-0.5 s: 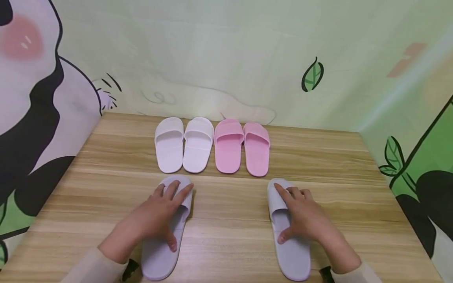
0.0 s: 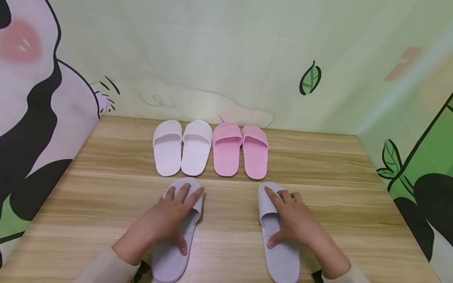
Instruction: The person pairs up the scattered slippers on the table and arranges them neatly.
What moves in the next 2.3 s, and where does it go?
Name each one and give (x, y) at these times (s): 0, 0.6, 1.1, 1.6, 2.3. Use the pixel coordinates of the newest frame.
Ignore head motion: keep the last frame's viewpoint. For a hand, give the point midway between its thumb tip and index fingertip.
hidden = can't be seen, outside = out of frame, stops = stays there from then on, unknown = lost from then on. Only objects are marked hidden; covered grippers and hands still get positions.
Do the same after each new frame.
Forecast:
gray slipper: (178, 230) (191, 230) (200, 229) (209, 229) (214, 229)
gray slipper: (279, 233) (270, 232) (264, 232) (259, 231) (256, 229)
left hand: (195, 212) (207, 212) (216, 212) (223, 211) (229, 212)
right hand: (261, 209) (253, 208) (248, 208) (244, 207) (240, 205)

